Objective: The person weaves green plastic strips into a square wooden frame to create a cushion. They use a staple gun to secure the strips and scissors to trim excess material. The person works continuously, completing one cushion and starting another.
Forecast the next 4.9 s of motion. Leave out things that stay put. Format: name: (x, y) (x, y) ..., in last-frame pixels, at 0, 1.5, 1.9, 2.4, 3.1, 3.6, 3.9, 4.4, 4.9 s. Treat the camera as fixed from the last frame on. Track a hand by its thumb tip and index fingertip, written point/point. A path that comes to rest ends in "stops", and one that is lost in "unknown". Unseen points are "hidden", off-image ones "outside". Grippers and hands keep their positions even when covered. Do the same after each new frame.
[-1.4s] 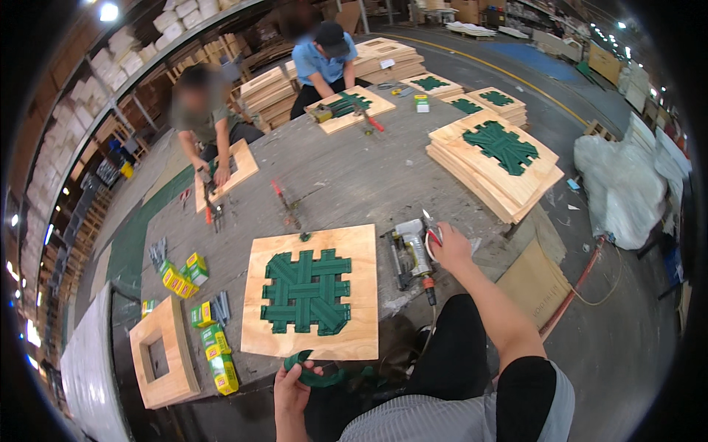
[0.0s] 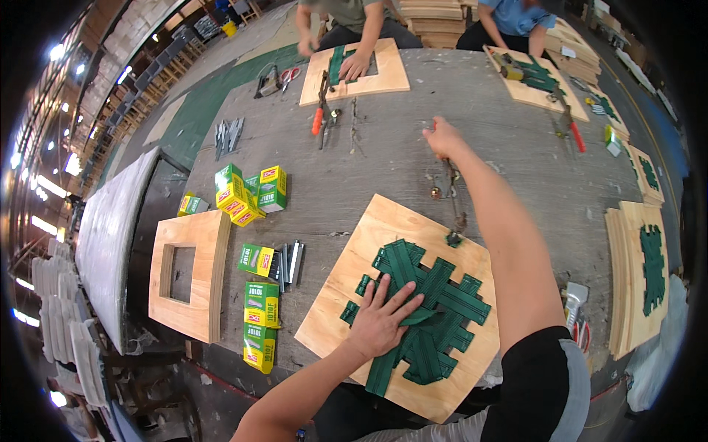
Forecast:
square wooden frame with green webbing: (412, 309) (414, 306) (408, 329) (431, 355) (423, 311) (418, 307) (420, 309) (426, 312) (424, 315)
long green webbing strip: (387, 356) (387, 417) (397, 432) (370, 423) (335, 409) (404, 409) (385, 372) stops
red-handled toggle clamp: (451, 188) (458, 175) (458, 175) (458, 175) (458, 175) (458, 175) (458, 175) (458, 175) (455, 185)
left hand: (403, 327)/(422, 296) (401, 407)/(403, 405) (398, 415)/(406, 400) (339, 422)/(353, 393) (322, 398)/(347, 386) (409, 386)/(431, 374) (395, 309)/(397, 284) (393, 314)/(397, 290) (394, 322)/(398, 296)
right hand: (424, 126)/(433, 123) (457, 383)/(455, 381) (474, 401)/(453, 394) (500, 393)/(492, 386) (468, 382)/(467, 373) (458, 390)/(464, 373) (503, 367)/(498, 368) (431, 122)/(443, 94) (418, 124)/(432, 115)

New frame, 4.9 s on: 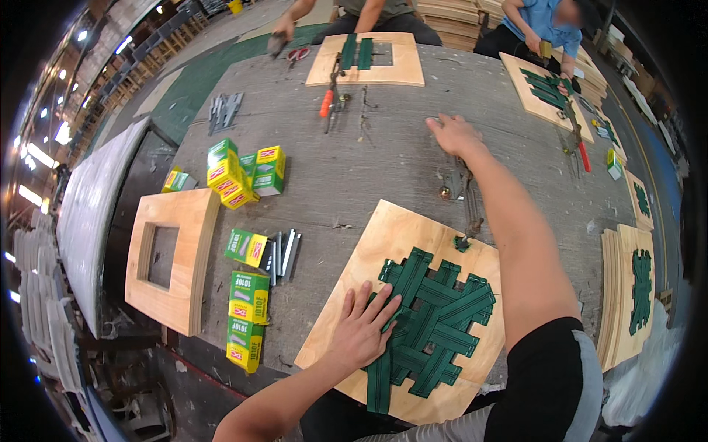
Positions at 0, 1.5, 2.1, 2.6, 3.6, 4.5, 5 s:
long green webbing strip: (379, 378) (413, 441) (446, 399) (450, 375) (461, 375) (461, 364) (458, 359)
left hand: (392, 324)/(398, 297) (438, 424)/(456, 408) (427, 354)/(430, 345) (433, 321)/(426, 308) (420, 298)/(420, 292) (414, 294)/(413, 287) (417, 292)/(414, 289)
right hand: (433, 120)/(446, 114) (471, 414)/(486, 394) (449, 426)/(448, 421) (471, 411)/(487, 396) (428, 348)/(424, 325) (445, 297)/(424, 312) (442, 295)/(416, 306)

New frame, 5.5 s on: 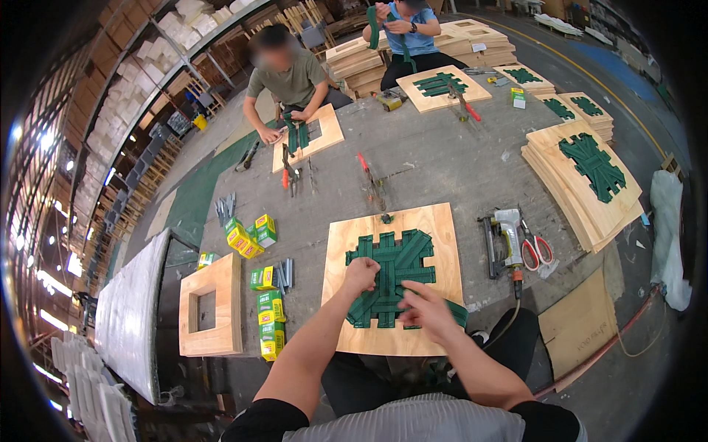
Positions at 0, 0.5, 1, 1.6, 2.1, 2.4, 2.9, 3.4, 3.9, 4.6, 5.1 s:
long green webbing strip: (454, 314) (430, 304) (428, 311) (426, 309) (425, 312) (421, 313) (420, 315) (422, 312) (432, 307) stops
left hand: (378, 266)/(377, 269) (354, 242)/(352, 235) (342, 237)/(342, 234) (345, 232)/(349, 235) (362, 251)/(364, 251) (366, 264)/(366, 266) (362, 262)/(365, 264) (357, 266)/(356, 261) (358, 263)/(351, 248) (360, 261)/(358, 250) (363, 260)/(359, 249)
right hand: (412, 291)/(406, 291) (464, 322)/(461, 323) (452, 334)/(459, 331) (462, 343)/(473, 341) (434, 282)/(437, 278) (374, 259)/(376, 254) (370, 263)/(367, 258) (367, 253)/(367, 251) (362, 239)/(363, 237) (486, 211)/(490, 211) (512, 231)/(522, 225)

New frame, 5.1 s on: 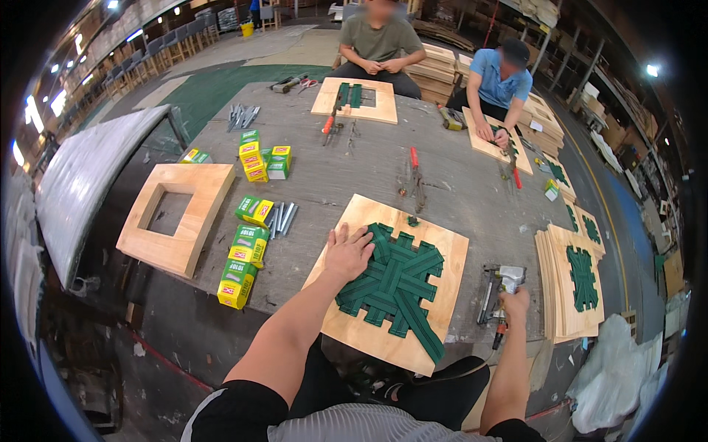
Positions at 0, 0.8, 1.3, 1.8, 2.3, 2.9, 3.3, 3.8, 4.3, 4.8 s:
long green webbing strip: (420, 326) (421, 322) (420, 320) (420, 321) (421, 321) (422, 322) (421, 323) (421, 323) (410, 329) (412, 359)
pneumatic staple gun: (501, 292) (402, 238) (397, 241) (392, 240) (392, 242) (401, 240) (484, 288) (492, 302) stops
left hand: (372, 246)/(369, 233) (378, 252)/(372, 233) (378, 253)/(372, 233) (374, 252)/(372, 239) (371, 250)/(371, 242) (370, 251)/(370, 243) (363, 245)/(363, 231) (376, 319)/(374, 301) (358, 299)/(355, 283) (404, 358)/(406, 376)
right hand: (503, 291)/(511, 291) (383, 228)/(386, 225) (379, 231)/(383, 228) (376, 234)/(379, 230) (376, 239)/(380, 235) (383, 232)/(389, 230) (483, 268)/(483, 271) (490, 307)/(502, 305) (412, 345)/(426, 344) (421, 392)/(412, 397)

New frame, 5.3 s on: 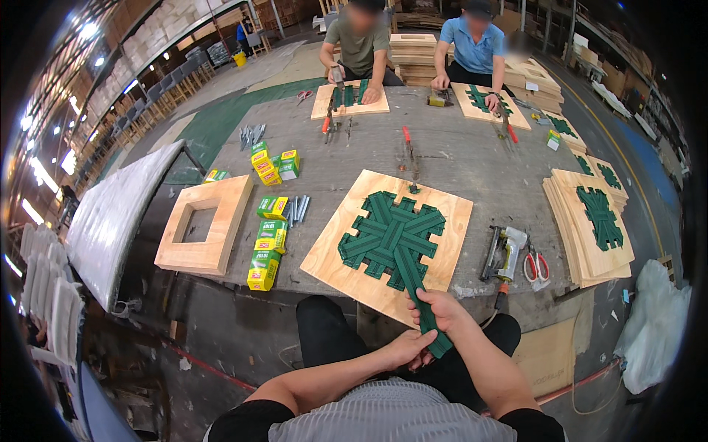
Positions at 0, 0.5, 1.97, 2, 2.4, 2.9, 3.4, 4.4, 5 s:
pneumatic staple gun: (504, 253) (504, 253) (504, 253) (504, 253) (504, 253) (510, 248) (442, 298) (422, 303) (446, 297)
left hand: (434, 331)/(430, 353) (410, 299)/(415, 276) (431, 346)/(440, 329) (431, 344)/(440, 327) (429, 340)/(433, 327) (434, 337)/(435, 328) (437, 331)/(441, 320) (438, 334)/(437, 322) (423, 301)/(431, 313)
right hand: (419, 288)/(409, 296) (428, 321)/(422, 333) (428, 353)/(428, 355) (427, 351)/(426, 353) (494, 277)/(498, 282) (508, 248)/(514, 247) (432, 299)/(435, 298) (419, 310)/(425, 310) (445, 297)/(448, 295)

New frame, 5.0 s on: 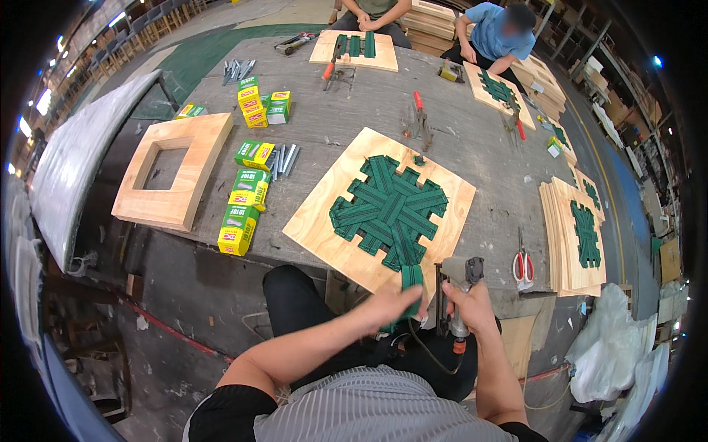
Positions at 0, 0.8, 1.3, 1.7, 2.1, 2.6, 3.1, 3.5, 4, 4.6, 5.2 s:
long green webbing strip: (409, 293) (382, 279) (381, 277) (374, 276) (376, 275) (373, 282) (379, 281) (378, 280) (355, 273) (344, 255) (347, 258)
pneumatic staple gun: (458, 293) (432, 287) (435, 287) (491, 257) (501, 255) (501, 255) (501, 255) (501, 255) (501, 255) (501, 255) hidden
red and white scissors: (522, 261) (522, 261) (522, 261) (522, 261) (521, 247) (529, 265) (456, 274) (439, 265) (465, 257) (530, 258) (530, 258)
left hand: (419, 286)/(423, 299) (408, 228)/(413, 244) (407, 227)/(411, 242) (402, 228)/(404, 245) (398, 231)/(396, 245) (397, 236)/(396, 245) (408, 237)/(407, 248) (408, 241)/(406, 253) (355, 237)/(362, 231) (375, 202)/(374, 192) (377, 213)/(377, 202)
right hand: (444, 286)/(445, 283) (418, 288)/(424, 288) (423, 284)/(427, 281) (499, 234)/(493, 240) (505, 254)/(513, 259) (524, 259)/(528, 250) (450, 287)/(453, 266) (443, 272)/(438, 258) (458, 257)/(469, 244) (499, 182)/(501, 178) (405, 93)/(411, 93)

